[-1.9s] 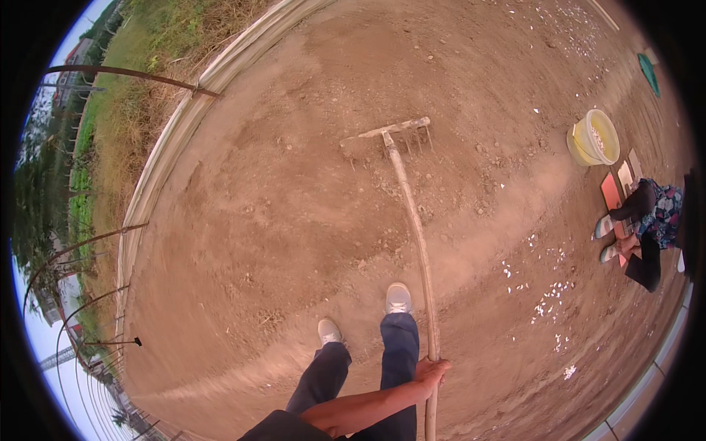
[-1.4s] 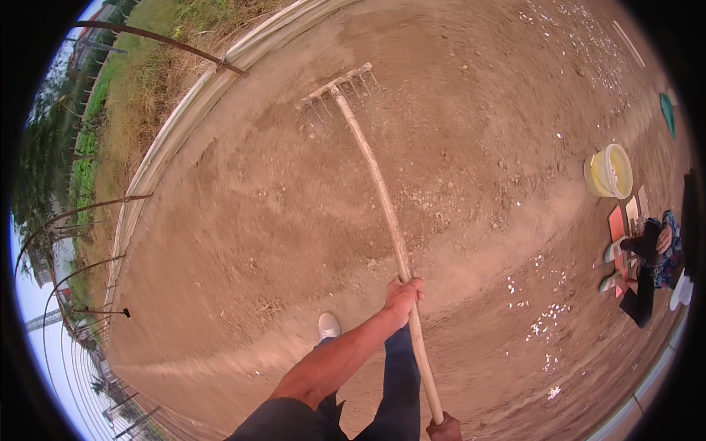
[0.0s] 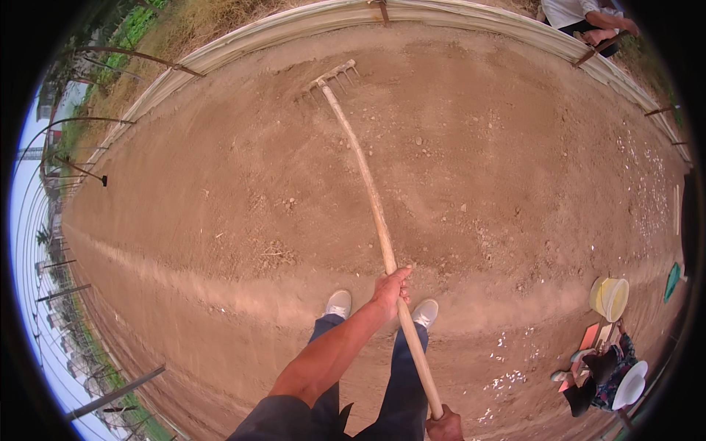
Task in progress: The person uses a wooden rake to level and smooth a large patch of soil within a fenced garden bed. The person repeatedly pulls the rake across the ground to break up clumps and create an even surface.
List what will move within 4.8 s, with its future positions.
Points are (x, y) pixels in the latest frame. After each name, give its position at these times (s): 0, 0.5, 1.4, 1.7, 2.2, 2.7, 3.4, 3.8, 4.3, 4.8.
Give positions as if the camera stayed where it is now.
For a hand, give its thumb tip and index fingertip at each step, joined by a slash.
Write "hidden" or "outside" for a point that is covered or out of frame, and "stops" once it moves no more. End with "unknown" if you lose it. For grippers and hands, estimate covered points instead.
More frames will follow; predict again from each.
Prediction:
wooden-handled rake: (377, 209) (330, 235) (257, 222) (268, 238) (371, 286) (395, 296) (236, 298) (289, 295) (426, 308) (468, 287)
left hand: (410, 267)/(407, 275) (367, 300)/(367, 307) (289, 252)/(288, 258) (301, 260)/(299, 269) (436, 349)/(434, 355) (490, 358)/(489, 364) (265, 294)/(267, 301) (321, 294)/(326, 305) (489, 326)/(490, 333) (573, 350)/(572, 353)
right hand: (430, 418)/(435, 409) outside (353, 409)/(363, 399) outside/(383, 437) outside (569, 411)/(573, 402) (383, 414)/(391, 400) (491, 412)/(492, 398) (602, 392)/(602, 383) (618, 423)/(619, 417)

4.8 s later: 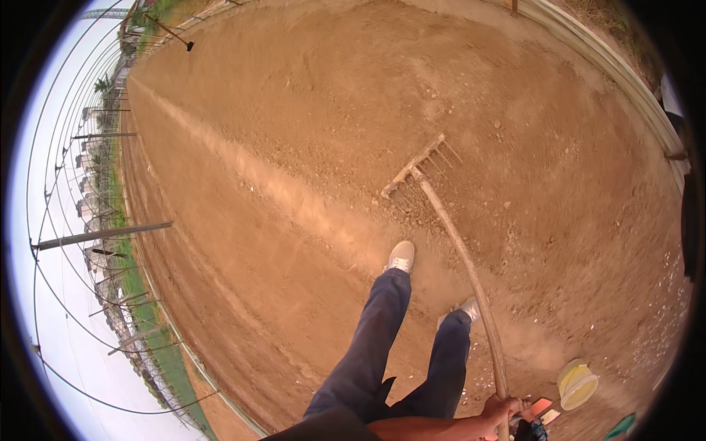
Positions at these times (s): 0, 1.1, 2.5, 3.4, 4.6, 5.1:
wooden-handled rake: (472, 276) (353, 170) (375, 153) (396, 92) (370, 65) (481, 130)
left hand: (521, 394)/(519, 397) (389, 193)/(382, 208) (406, 207)/(403, 216) (437, 121)/(437, 134) (427, 77)/(418, 89) (507, 158)/(494, 163)
right hand: outside (447, 389)/(458, 379) (414, 395)/(428, 391) (460, 341)/(468, 337) (442, 219)/(447, 211) (490, 418)/(496, 403)

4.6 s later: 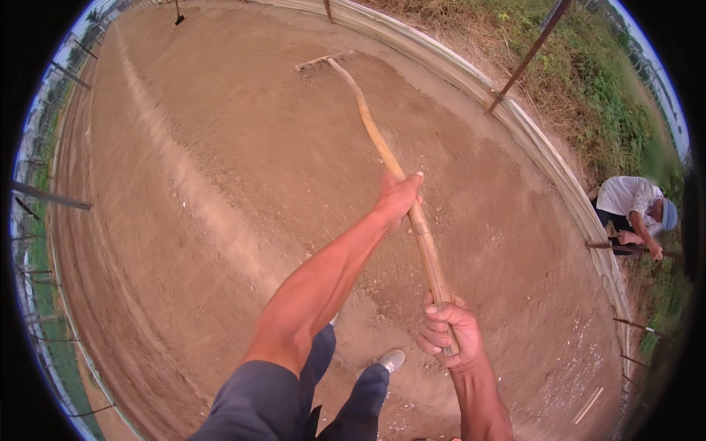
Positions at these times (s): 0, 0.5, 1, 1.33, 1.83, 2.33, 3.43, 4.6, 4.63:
wooden-handled rake: (388, 158) (451, 234) (426, 283) (383, 325) (349, 339) (389, 364) (393, 259) (317, 219) (315, 210)
left hand: (420, 177)/(407, 183) (456, 252)/(444, 254) (420, 339)/(408, 334) (391, 425)/(382, 425) (391, 432)/(390, 434) outside (396, 290)/(379, 286) (335, 253)/(334, 265) (333, 245)/(332, 258)
right hand: (431, 311)/(433, 305) outside/(446, 434) outside outside outside outside outside (353, 419)/(359, 417) (346, 403)/(352, 401)

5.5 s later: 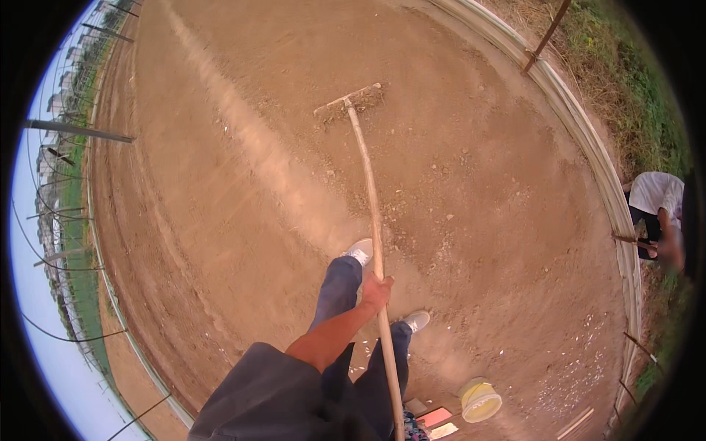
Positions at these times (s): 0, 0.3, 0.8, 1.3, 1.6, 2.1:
wooden-handled rake: (375, 215) (382, 273) (457, 316) (412, 263) (330, 201) (306, 175)
left hand: (392, 277)/(383, 280) (406, 340)/(400, 348) (495, 393)/(488, 397) (446, 315)/(442, 321) (356, 233)/(353, 240) (338, 191)/(327, 199)
right hand: (382, 418)/(386, 416) outside outside outside (407, 387)/(413, 381) (354, 319)/(363, 315)

